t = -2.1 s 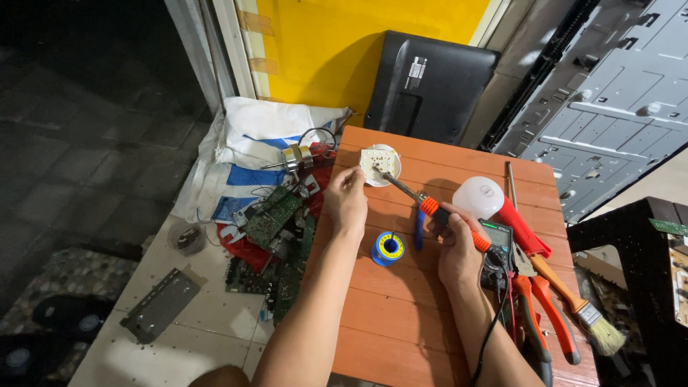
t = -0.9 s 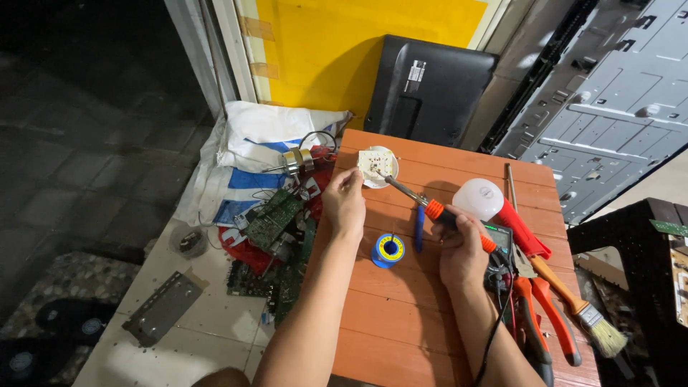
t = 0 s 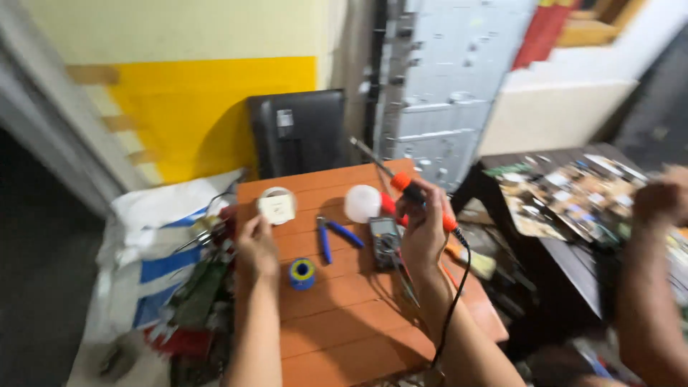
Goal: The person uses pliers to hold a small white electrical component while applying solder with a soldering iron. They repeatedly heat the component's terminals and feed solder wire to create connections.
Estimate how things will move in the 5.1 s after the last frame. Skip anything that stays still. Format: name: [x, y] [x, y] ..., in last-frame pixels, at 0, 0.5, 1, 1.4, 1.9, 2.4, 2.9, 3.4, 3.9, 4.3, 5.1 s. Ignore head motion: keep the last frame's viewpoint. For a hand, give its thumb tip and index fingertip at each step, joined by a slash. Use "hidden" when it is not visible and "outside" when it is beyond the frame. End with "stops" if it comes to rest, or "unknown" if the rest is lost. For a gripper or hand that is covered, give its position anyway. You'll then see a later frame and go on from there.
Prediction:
orange and black soldering iron: [406, 186] [480, 189] [373, 192] [348, 200] [349, 202] [342, 216] [339, 218] stops
small white circuit board: [276, 209] [280, 205] [289, 211] [291, 212] [289, 207] [279, 199] [274, 196] stops
left hand: [264, 214]/[264, 214] [267, 215]/[264, 214] [279, 215]/[281, 213] [285, 224]/[285, 222] [278, 214]/[286, 217] [276, 212]/[273, 211] stops
right hand: [435, 191]/[417, 183] [474, 185]/[477, 179] [389, 190]/[376, 193] [361, 204]/[349, 199] [362, 206]/[350, 202] [358, 216]/[348, 209] [355, 219]/[345, 212] stops

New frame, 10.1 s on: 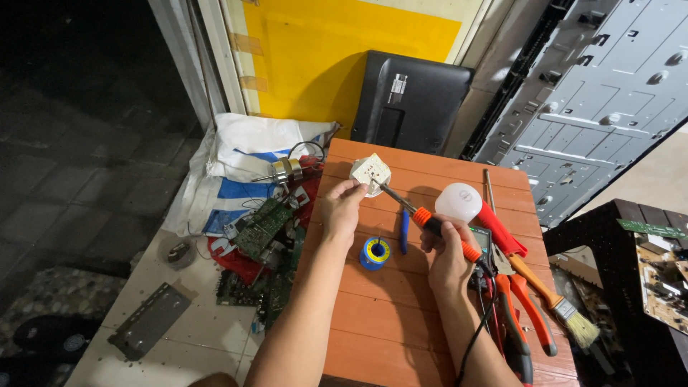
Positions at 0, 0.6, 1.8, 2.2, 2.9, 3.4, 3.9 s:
orange and black soldering iron: [428, 220] [409, 226] [441, 218] [432, 227] [432, 224] [433, 223] [448, 218]
small white circuit board: [371, 171] [368, 173] [370, 175] [373, 175] [375, 175] [375, 174] [373, 186]
right hand: [446, 224]/[436, 215] [413, 235]/[414, 220] [463, 228]/[454, 214] [456, 232]/[444, 222] [455, 231]/[443, 221] [458, 230]/[446, 219] [473, 227]/[462, 215]

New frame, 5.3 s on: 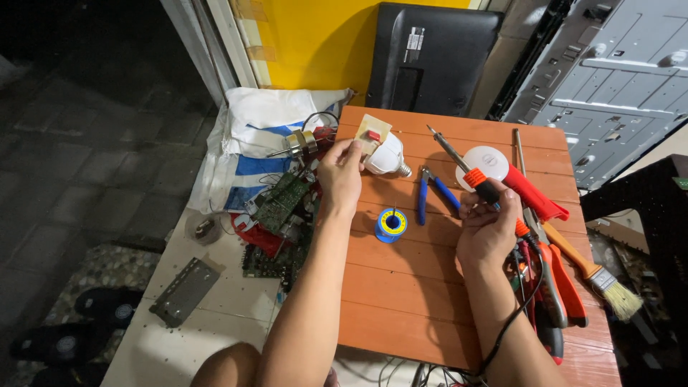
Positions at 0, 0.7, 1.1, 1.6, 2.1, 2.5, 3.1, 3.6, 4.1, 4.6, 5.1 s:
orange and black soldering iron: [479, 183] [479, 182] [481, 181] [481, 182] [484, 183] [465, 190] [455, 193] stops
small white circuit board: [372, 133] [375, 132] [396, 137] [395, 145] [375, 143] [386, 151] [388, 149] stops
white light bulb base housing: [387, 157] [390, 153] [381, 144] [392, 144] [348, 128] [371, 138] stops
left hand: [358, 144]/[359, 140] [361, 142]/[363, 137] [379, 149]/[385, 136] [384, 153]/[372, 140] [373, 158]/[369, 155] [373, 156]/[370, 153] [373, 153]/[370, 147] [376, 153]/[372, 147] stops
right hand: [512, 194]/[495, 180] [512, 193]/[494, 179] [516, 194]/[496, 178] [511, 192]/[496, 180] [514, 191]/[498, 177] [493, 196]/[478, 183] [479, 195]/[466, 188] [483, 197]/[473, 199] [482, 196]/[469, 190] stops

